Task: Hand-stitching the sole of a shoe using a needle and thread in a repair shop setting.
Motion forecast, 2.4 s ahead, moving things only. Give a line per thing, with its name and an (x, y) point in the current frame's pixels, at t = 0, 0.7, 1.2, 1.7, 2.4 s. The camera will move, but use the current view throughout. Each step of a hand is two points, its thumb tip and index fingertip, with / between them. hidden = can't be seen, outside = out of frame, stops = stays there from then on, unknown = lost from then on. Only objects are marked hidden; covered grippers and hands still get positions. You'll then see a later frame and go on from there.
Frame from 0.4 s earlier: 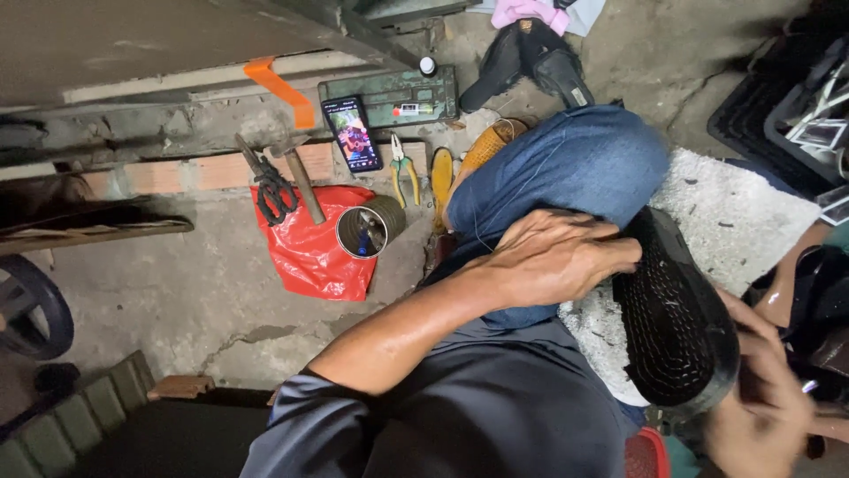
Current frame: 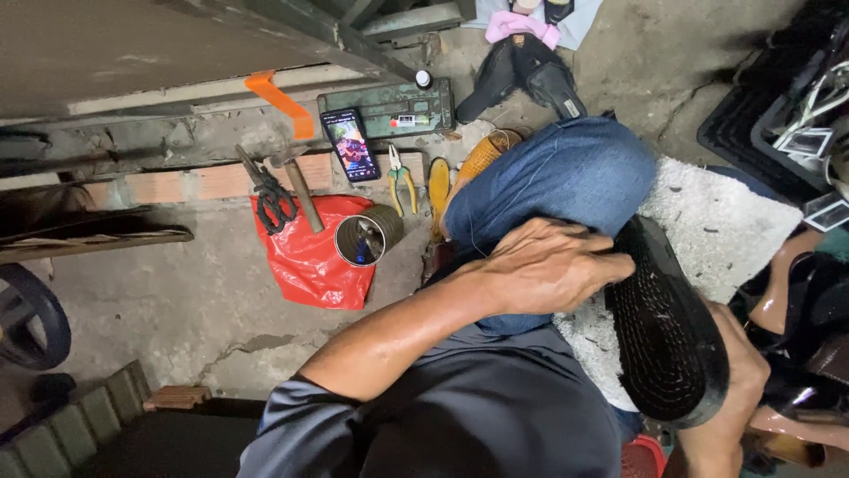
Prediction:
black shoe: (663, 320) (660, 323) (666, 315) (609, 282) (681, 317)
metal stitching needle: hidden hidden hidden (653, 299) (795, 334)
white thread: (478, 248) (483, 255) (476, 256) (552, 251) (608, 282)
left hand: (593, 277)/(604, 271) (593, 280)/(603, 269) (604, 280)/(602, 267) (557, 285)/(489, 250) (614, 324)/(563, 277)
right hand: (671, 339)/(683, 293) (673, 336)/(685, 284) (666, 368)/(686, 318) (659, 336)/(671, 309) (718, 403)/(750, 320)

